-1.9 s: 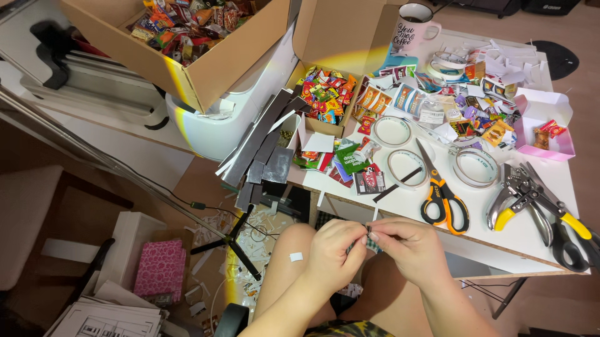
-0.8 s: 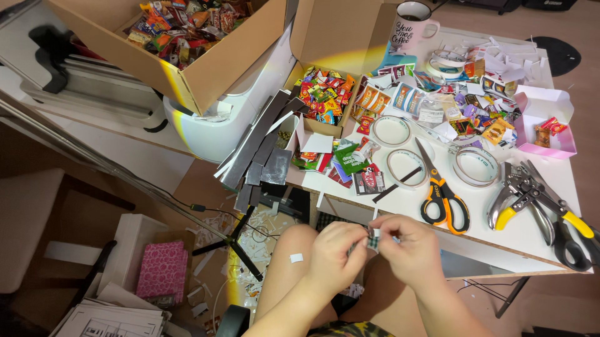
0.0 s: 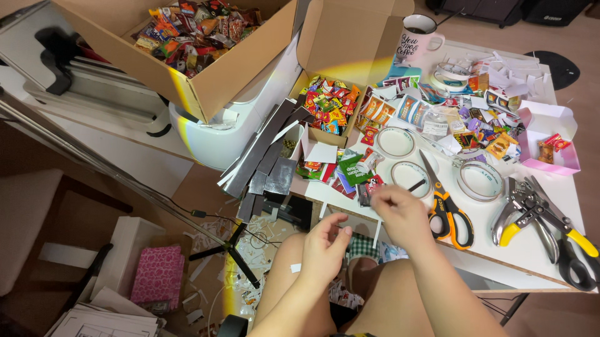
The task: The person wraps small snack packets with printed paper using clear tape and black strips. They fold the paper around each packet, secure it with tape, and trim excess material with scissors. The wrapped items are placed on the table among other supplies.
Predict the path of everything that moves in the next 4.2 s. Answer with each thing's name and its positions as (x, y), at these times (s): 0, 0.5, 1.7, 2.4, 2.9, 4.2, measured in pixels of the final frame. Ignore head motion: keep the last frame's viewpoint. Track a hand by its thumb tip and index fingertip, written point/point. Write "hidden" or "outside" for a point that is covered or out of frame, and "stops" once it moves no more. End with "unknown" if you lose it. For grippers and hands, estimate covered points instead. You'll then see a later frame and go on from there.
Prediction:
red and orange mini snack packet: (371, 160) (362, 163) (349, 229) (341, 235) (349, 242) (346, 234)
left hand: (348, 229)/(347, 217) (340, 231)/(342, 223) (339, 223)/(341, 217) (335, 226)/(341, 215) (345, 236)/(349, 220) (341, 229)/(333, 215)
right hand: (374, 201)/(371, 204) (362, 168)/(357, 172) (380, 223)/(374, 226) (360, 244)/(366, 250) (366, 257)/(361, 218) (360, 238)/(364, 238)

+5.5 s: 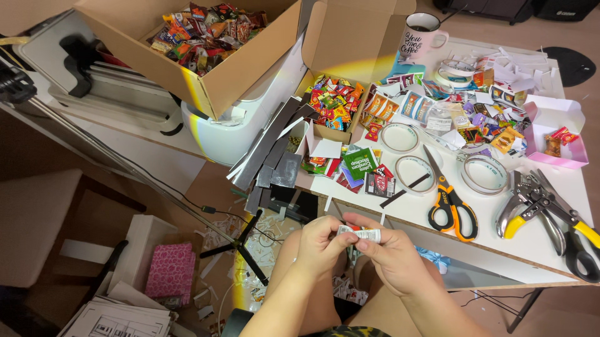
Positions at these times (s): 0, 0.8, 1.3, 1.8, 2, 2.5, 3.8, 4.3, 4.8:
red and orange mini snack packet: (361, 234) (358, 234) (362, 231) (360, 237) (365, 240) (343, 225) (365, 228) (369, 219) (361, 228)
white tweezers: hidden hidden hidden hidden hidden hidden hidden (454, 151) (430, 247)
left hand: (354, 234)/(344, 238) (349, 231)/(343, 235) (369, 239)/(364, 218) (370, 254)/(361, 227) (374, 252)/(363, 230) (352, 233)/(342, 222) (369, 236)/(363, 222) (373, 229)/(369, 213) (363, 238)/(355, 221)
right hand: (358, 242)/(348, 236) (361, 244)/(348, 237) (377, 242)/(367, 230) (388, 248)/(379, 242) (381, 246)/(372, 240) (417, 209)/(412, 201) (456, 151)/(454, 147) (446, 184)/(452, 155) (382, 242)/(391, 231)

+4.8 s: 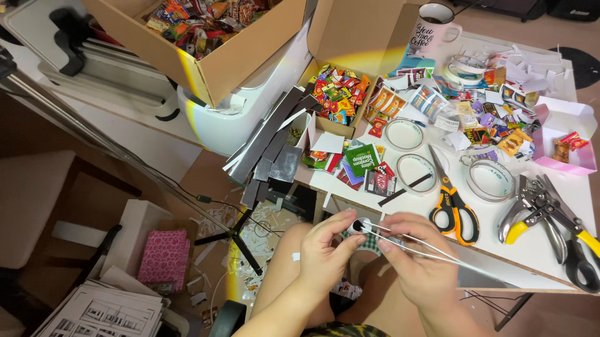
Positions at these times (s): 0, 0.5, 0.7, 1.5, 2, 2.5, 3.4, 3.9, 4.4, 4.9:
red and orange mini snack packet: (360, 227) (354, 232) (354, 232) (360, 240) (362, 243) (357, 232) (353, 236) (367, 253) (360, 257) (368, 266)
white tweezers: (436, 252) (403, 273) (403, 276) (412, 288) (422, 284) (462, 279) (440, 163) (453, 174) stops
left hand: (363, 237)/(355, 219) (355, 241)/(349, 220) (355, 243)/(349, 221) (358, 249)/(351, 230) (360, 245)/(356, 225) (359, 238)/(351, 220) (345, 234)/(371, 227) (363, 251)/(376, 250) (357, 247)/(373, 255) (356, 260)/(379, 263)
right hand: (382, 243)/(393, 231) (363, 249)/(375, 246) (361, 251)/(373, 248) (366, 254)/(376, 250) (372, 250)/(380, 252) (402, 257)/(413, 258) (455, 181)/(461, 160) (375, 252)/(367, 233) (373, 256)/(365, 231) (376, 259)/(370, 248)

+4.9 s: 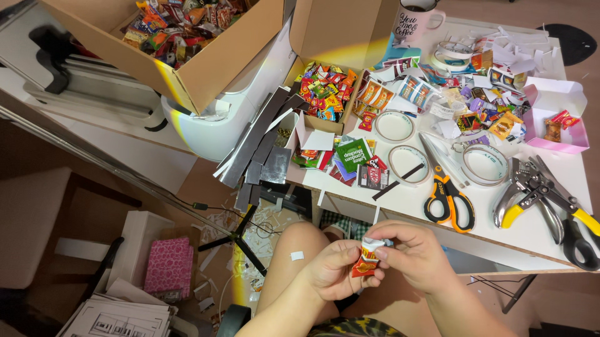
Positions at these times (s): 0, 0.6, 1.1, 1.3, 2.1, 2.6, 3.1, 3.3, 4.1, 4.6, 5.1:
red and orange mini snack packet: (368, 258) (372, 249) (373, 257) (373, 259) (367, 260) (369, 263) (379, 249) (376, 243) (382, 242) (380, 244) (380, 239)
left hand: (357, 252)/(380, 254) (366, 250)/(366, 233) (369, 249)/(367, 244) (368, 248)/(367, 246) (360, 243)/(353, 248) (364, 246)/(364, 244) (357, 245)/(357, 245) (357, 237)/(353, 239) (358, 236)/(358, 237) (360, 233)/(356, 235) (365, 241)/(357, 247)
right hand: (376, 250)/(370, 241) (376, 253)/(373, 239) (376, 250)/(373, 245) (376, 251)/(373, 246) (371, 236)/(367, 244) (371, 264)/(364, 230) (377, 254)/(375, 234) (375, 247)/(374, 235) (383, 247)/(385, 234) (376, 250)/(378, 238) (376, 248)/(379, 229)

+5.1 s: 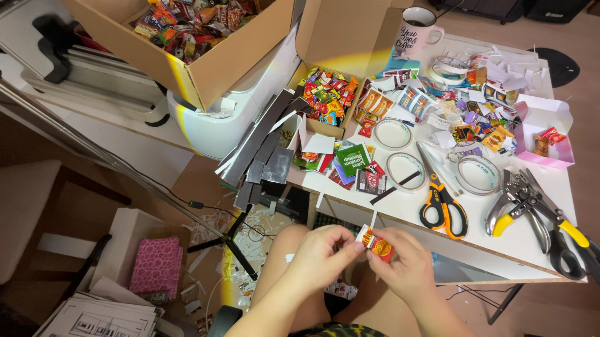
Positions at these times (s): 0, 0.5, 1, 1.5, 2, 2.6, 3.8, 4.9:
red and orange mini snack packet: (375, 243) (372, 249) (367, 262) (365, 252) (370, 248) (360, 240) (374, 195) (369, 128)
orange and black scissors: (438, 193) (438, 193) (438, 193) (438, 193) (438, 193) (438, 193) (438, 193) (439, 180)
left hand: (360, 244)/(353, 250) (356, 250)/(350, 256) (360, 245)/(343, 259) (352, 246)/(342, 257) (361, 250)/(349, 260) (345, 237)/(340, 243) (337, 219)/(337, 207) (374, 238)/(378, 226)
right hand: (370, 252)/(374, 234) (366, 252)/(371, 239) (360, 267)/(361, 250) (378, 242)/(373, 234) (386, 235)/(381, 224) (373, 245)/(371, 233) (385, 207)/(383, 204) (431, 204)/(427, 193)

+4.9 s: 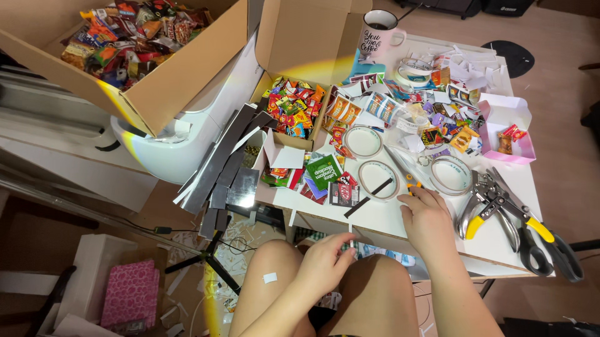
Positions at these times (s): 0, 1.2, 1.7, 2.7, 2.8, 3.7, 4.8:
orange and black scissors: (412, 183) (421, 193) stops
KitKat printed paper wrapper: (343, 195) (343, 195) (343, 195) (339, 200) (340, 206) (350, 263) (367, 212)
short white tape strip: (352, 236) (296, 206) hidden hidden hidden hidden hidden
left hand: (350, 250)/(354, 236) (291, 223)/(295, 207) (294, 229)/(297, 199) (337, 204)/(334, 193) (334, 210)/(330, 201) (332, 250)/(335, 238) (338, 201)/(329, 182)
right hand: (406, 208)/(401, 197) (360, 215)/(358, 211) (362, 215)/(359, 209) (369, 206)/(369, 196) (374, 208)/(371, 198) (372, 256)/(358, 260) (375, 217)/(371, 219)

